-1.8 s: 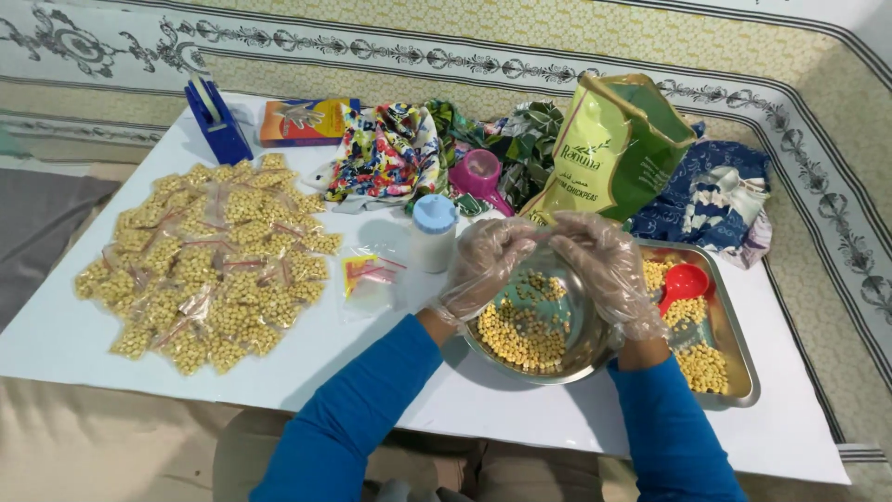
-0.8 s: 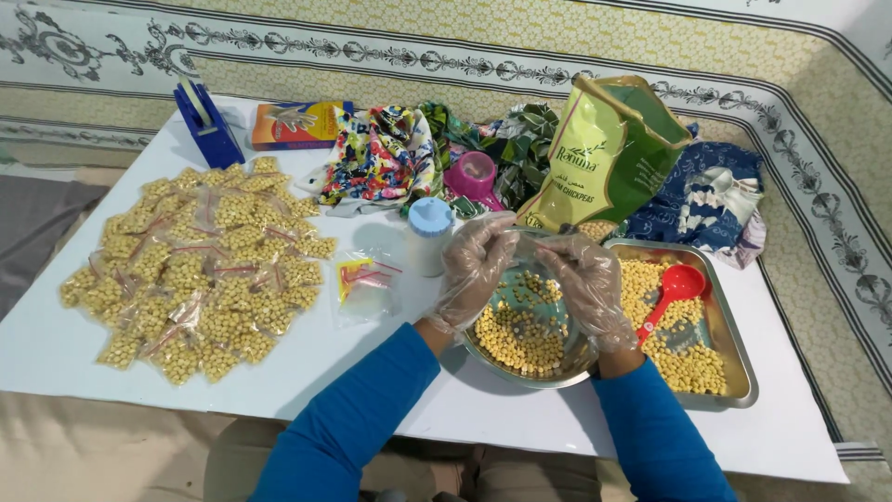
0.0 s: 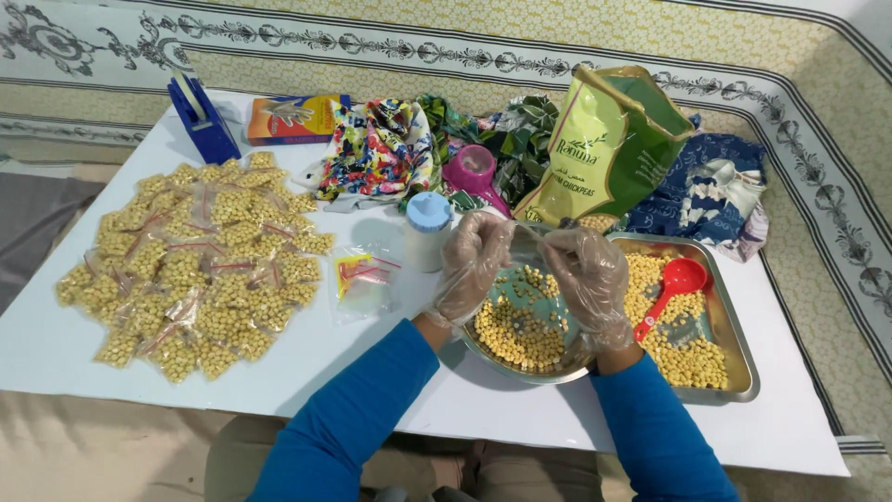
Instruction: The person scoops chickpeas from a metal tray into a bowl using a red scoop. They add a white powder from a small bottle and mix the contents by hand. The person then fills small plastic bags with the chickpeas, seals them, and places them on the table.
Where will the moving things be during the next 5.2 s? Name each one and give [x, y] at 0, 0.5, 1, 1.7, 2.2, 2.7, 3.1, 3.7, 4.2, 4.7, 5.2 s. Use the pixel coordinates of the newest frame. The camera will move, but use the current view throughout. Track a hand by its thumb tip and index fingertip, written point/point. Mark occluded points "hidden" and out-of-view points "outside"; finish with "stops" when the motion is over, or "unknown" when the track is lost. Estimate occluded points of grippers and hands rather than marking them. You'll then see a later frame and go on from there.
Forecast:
small clear plastic zip bag: [527, 241] [525, 246] [526, 255] [530, 257] [529, 260] [527, 264] stops
left hand: [515, 225]/[513, 232] [526, 242]/[525, 242] [532, 248]/[525, 252] [536, 248]/[533, 248] [532, 251]/[531, 259] [523, 247]/[525, 255] [527, 255]/[520, 262] [521, 261]/[506, 271] [530, 272]/[511, 275] [538, 268]/[534, 244] [534, 292]/[544, 251]
right hand: [542, 243]/[546, 238] [522, 251]/[526, 237] [516, 249]/[517, 240] [530, 252]/[530, 246] [522, 257]/[526, 254] [523, 259]/[529, 259] [522, 261]/[526, 258] [530, 259]/[532, 269] [522, 260]/[519, 245] [531, 266]/[537, 249] [523, 274]/[529, 252]

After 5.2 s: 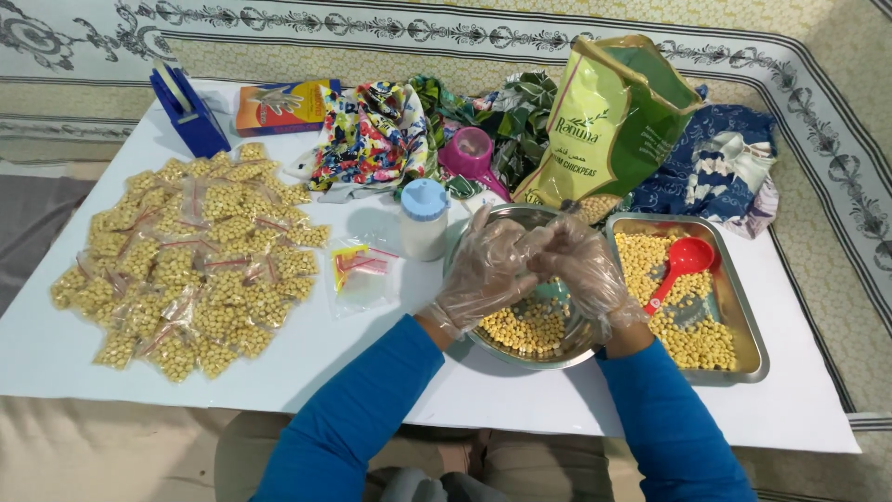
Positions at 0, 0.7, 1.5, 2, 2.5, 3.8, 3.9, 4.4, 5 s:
small clear plastic zip bag: [530, 251] [505, 246] [516, 247] [521, 252] [523, 254] [524, 250] [526, 252] stops
left hand: [536, 276]/[545, 234] [533, 243]/[521, 204] [542, 247]/[529, 203] [550, 254]/[539, 211] [557, 267]/[542, 195] [551, 252]/[544, 198] [553, 255]/[550, 200] [564, 274]/[554, 212] [559, 267]/[550, 206]
right hand: [523, 258]/[529, 236] [500, 279]/[521, 256] [543, 345]/[534, 289] [570, 288]/[556, 279] [541, 245]/[533, 228] [532, 334]/[535, 291] [544, 326]/[542, 300] [561, 253]/[550, 238] [553, 255]/[538, 242]

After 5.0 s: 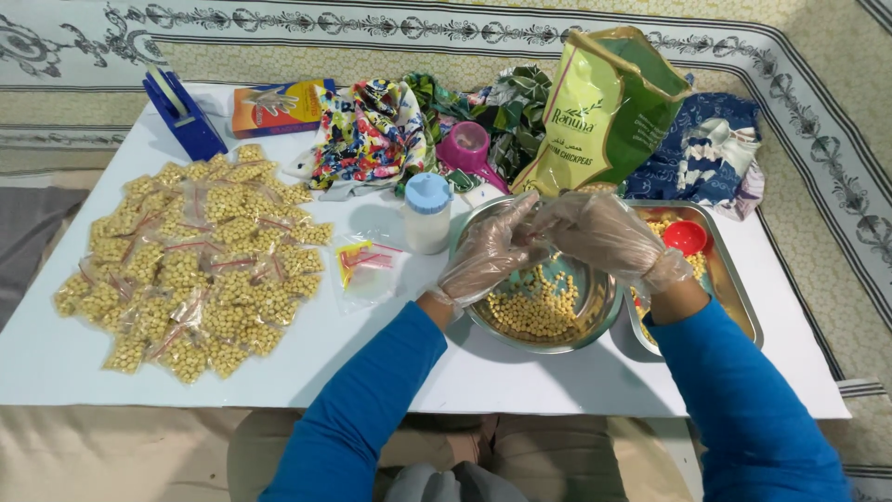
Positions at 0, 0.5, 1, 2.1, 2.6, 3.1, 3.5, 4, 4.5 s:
left hand: [555, 251]/[543, 194] [571, 258]/[569, 226] [554, 254]/[546, 231] [535, 217]/[533, 210] [543, 220]/[531, 209] [550, 237]/[537, 213] [564, 251]/[548, 217] [543, 254]/[539, 226] [546, 259]/[551, 204]
right hand: [549, 240]/[533, 228] [539, 224]/[545, 216] [531, 230]/[550, 229] [500, 324]/[498, 282] [537, 319]/[532, 284] [560, 259]/[552, 260] [540, 222]/[533, 212] [534, 223]/[524, 207] [537, 224]/[534, 221]

